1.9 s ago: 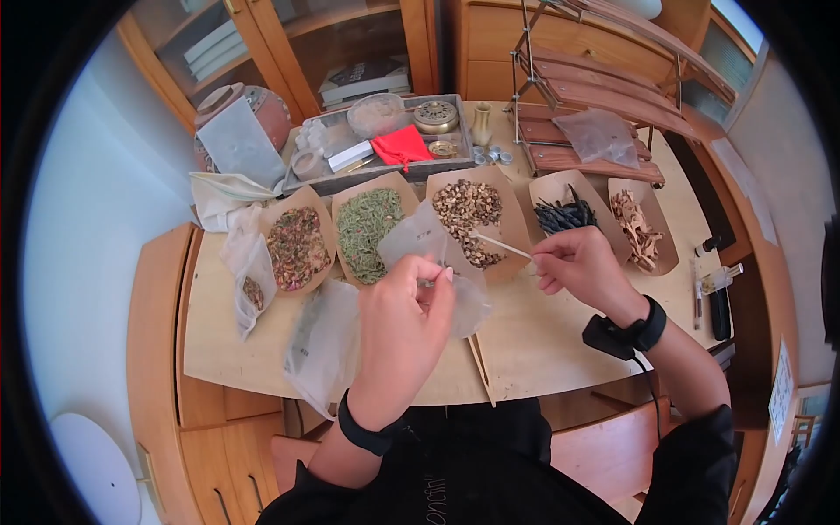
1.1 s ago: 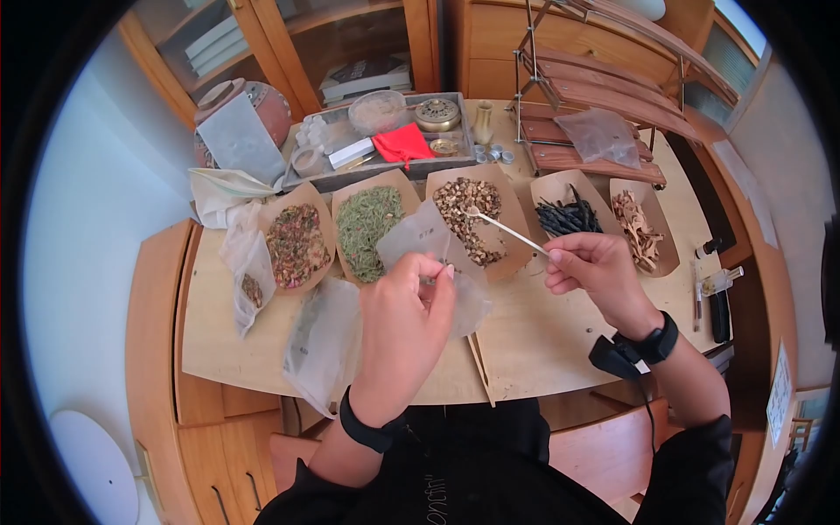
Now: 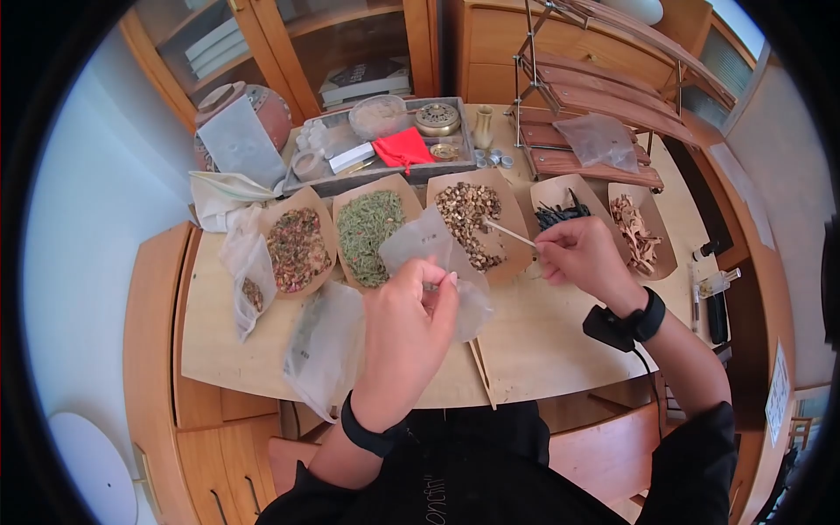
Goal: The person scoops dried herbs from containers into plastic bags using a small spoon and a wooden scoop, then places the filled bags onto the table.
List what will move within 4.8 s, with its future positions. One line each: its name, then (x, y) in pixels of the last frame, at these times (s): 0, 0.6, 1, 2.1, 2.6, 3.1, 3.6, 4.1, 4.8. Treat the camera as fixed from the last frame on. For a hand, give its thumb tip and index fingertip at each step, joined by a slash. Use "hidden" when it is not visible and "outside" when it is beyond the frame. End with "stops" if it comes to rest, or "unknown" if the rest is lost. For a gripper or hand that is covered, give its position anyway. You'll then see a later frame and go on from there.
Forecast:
small long-handled metal spoon: (514, 235) (502, 230) (505, 220) (522, 245) (492, 233) (511, 229) (508, 279) (526, 249) (491, 247)
right hand: (543, 246)/(538, 251) (528, 236)/(522, 239) (543, 238)/(535, 238) (555, 259)/(549, 259) (522, 242)/(514, 245) (552, 247)/(541, 246) (565, 302)/(558, 300) (562, 264)/(558, 266) (526, 259)/(517, 261)

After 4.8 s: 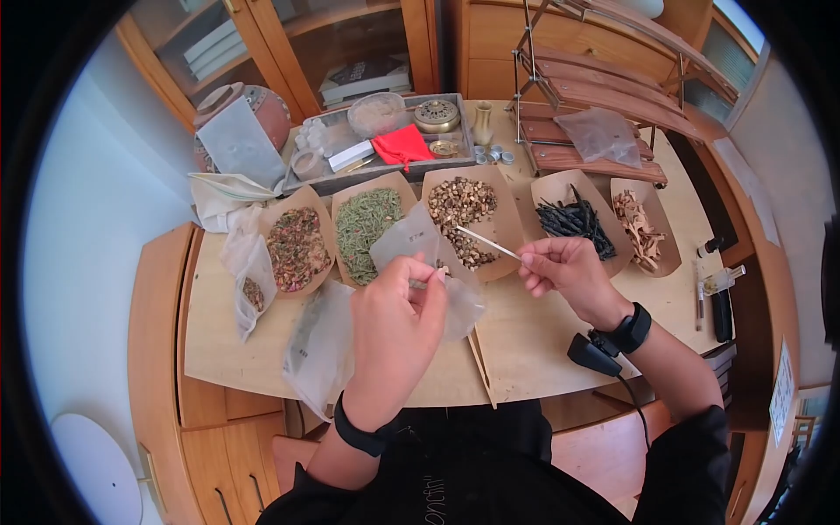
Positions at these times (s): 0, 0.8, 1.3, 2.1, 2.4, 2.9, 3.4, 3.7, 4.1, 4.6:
small long-handled metal spoon: (491, 244) (499, 284) (524, 252) (489, 249) (503, 238) (502, 281) (508, 250) (486, 239) (492, 232) (520, 245)
left hand: (438, 279)/(432, 279) (441, 275)/(435, 278) (422, 286)/(418, 283) (421, 288)/(415, 290) (432, 278)/(422, 281) (437, 274)/(427, 276) (430, 276)/(422, 282) (429, 277)/(421, 283) (432, 277)/(422, 281) (436, 276)/(426, 277)
right hand: (526, 256)/(517, 258) (557, 304)/(546, 302) (561, 265)/(555, 265) (523, 261)/(516, 262) (544, 255)/(535, 254) (567, 304)/(558, 299) (546, 263)/(541, 266) (515, 246)/(509, 251) (526, 245)/(517, 247) (580, 264)/(567, 262)

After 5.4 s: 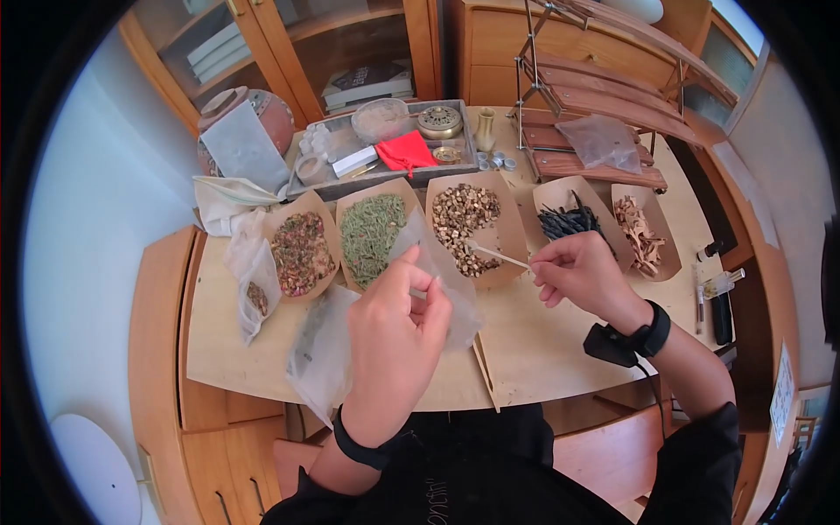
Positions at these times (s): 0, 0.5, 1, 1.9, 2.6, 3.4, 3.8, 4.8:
small long-handled metal spoon: (503, 257) (492, 238) (516, 243) (523, 242) (490, 234) (507, 242) (531, 219) (486, 227)
translucent plastic bag for brown herb pieces: (440, 274) (440, 275) (439, 273) (437, 274) (426, 273) (441, 266) (434, 262) (423, 261)
left hand: (433, 285)/(425, 291) (434, 285)/(427, 289) (436, 280)/(426, 283) (417, 277)/(408, 281) (404, 276)/(395, 282) (424, 263)/(413, 264) (414, 262)/(405, 264) (401, 263)/(394, 268)
right hand: (538, 267)/(533, 271) (521, 248)/(514, 250) (572, 264)/(558, 260) (551, 253)/(548, 253) (518, 244)/(511, 247) (574, 268)/(562, 267) (576, 238)/(570, 237) (518, 239)/(511, 242)

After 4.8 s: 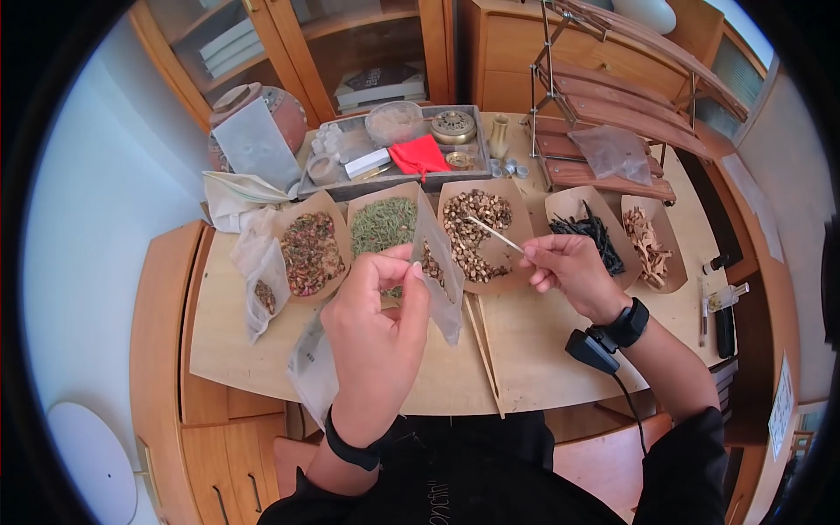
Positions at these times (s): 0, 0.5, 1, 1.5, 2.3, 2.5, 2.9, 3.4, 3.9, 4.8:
small long-handled metal spoon: (497, 235) (526, 219) (526, 236) (514, 273) (507, 236) (521, 231) (505, 256) (519, 255) (496, 240) (498, 255)
translucent plastic bag for brown herb pieces: (437, 268) (442, 267) (443, 267) (417, 258) (418, 258) (429, 259) (443, 263) (430, 262) (426, 259) (440, 262)
left hand: (416, 269)/(408, 274) (424, 266)/(414, 267) (425, 267)/(415, 269) (387, 257)/(382, 263) (391, 257)/(388, 261) (409, 255)/(404, 261) (424, 253)/(416, 253) (408, 256)/(400, 259) (405, 254)/(399, 260) (421, 253)/(411, 259)
right hand: (529, 248)/(522, 250) (581, 239)/(568, 242) (587, 282)/(577, 278) (550, 282)/(545, 286) (545, 255)/(537, 254) (570, 252)/(559, 251) (570, 290)/(558, 286) (550, 266)/(547, 270) (525, 250)/(518, 252) (566, 289)/(554, 286)

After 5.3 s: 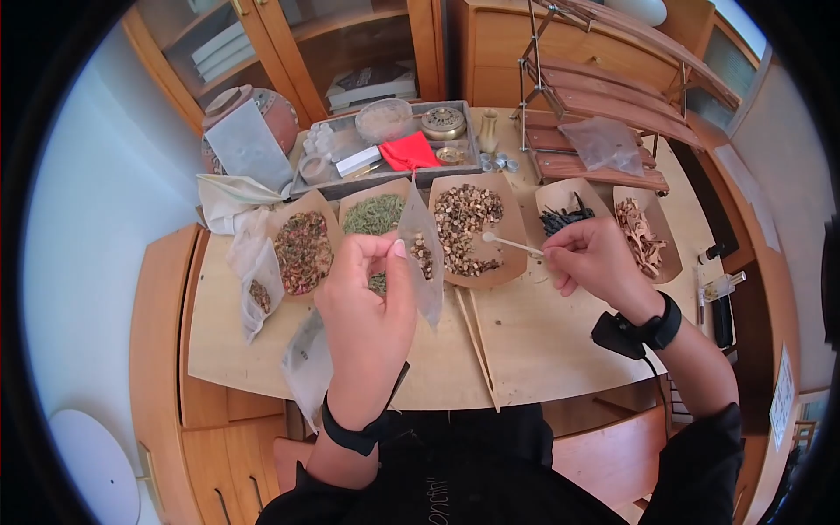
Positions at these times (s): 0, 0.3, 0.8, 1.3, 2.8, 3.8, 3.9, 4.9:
small long-handled metal spoon: (518, 245) (488, 241) (497, 226) (490, 238) (495, 225) (511, 206) (512, 225) (495, 235)
translucent plastic bag for brown herb pieces: (419, 255) (421, 252) (420, 253) (429, 255) (401, 254) (401, 252) (402, 254) (399, 303)
left hand: (397, 245)/(393, 253) (400, 245)/(393, 252) (399, 246)/(393, 253) (409, 246)/(403, 251) (375, 245)/(374, 250) (365, 241)/(369, 247) (354, 244)/(363, 252) (369, 297)/(371, 302)
right hand: (550, 250)/(549, 255) (517, 251)/(512, 255) (535, 240)/(525, 242) (556, 263)/(547, 261) (528, 239)/(520, 240) (562, 233)/(553, 232) (550, 240)/(543, 239) (528, 245)/(521, 249)

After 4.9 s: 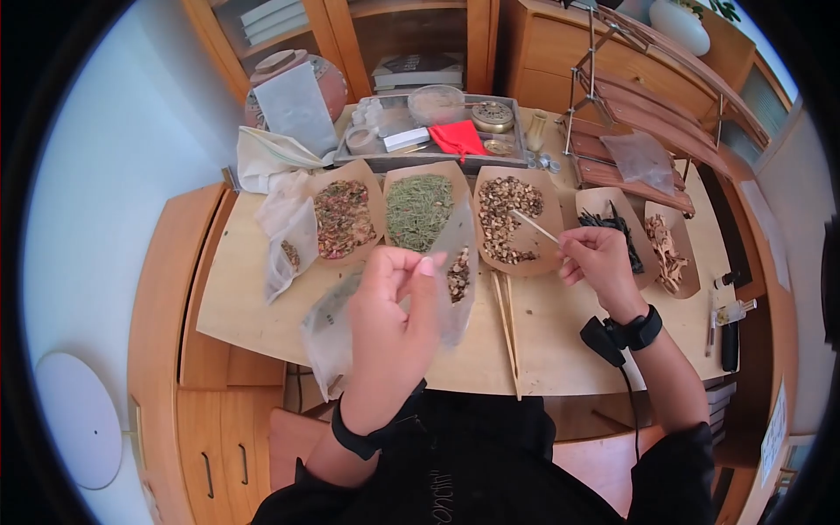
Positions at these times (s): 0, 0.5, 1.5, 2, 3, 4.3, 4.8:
small long-handled metal spoon: (537, 227) (538, 220) (547, 235) (547, 230) (545, 237) (543, 246) (543, 246)
translucent plastic bag for brown herb pieces: (453, 272) (457, 260) (470, 253) (465, 305) (492, 338) (505, 311) (500, 312)
left hand: (424, 261)/(424, 268) (435, 251)/(430, 253) (458, 246)/(449, 247) (445, 303)/(437, 304) (474, 337)/(466, 337) (502, 316)/(487, 309) (315, 402)/(307, 340)
right hand: (567, 241)/(559, 244) (567, 236)/(558, 238) (608, 287)/(602, 278) (571, 254)/(568, 252) (565, 270)/(566, 262) (513, 357)/(539, 281) (533, 329)/(546, 287)

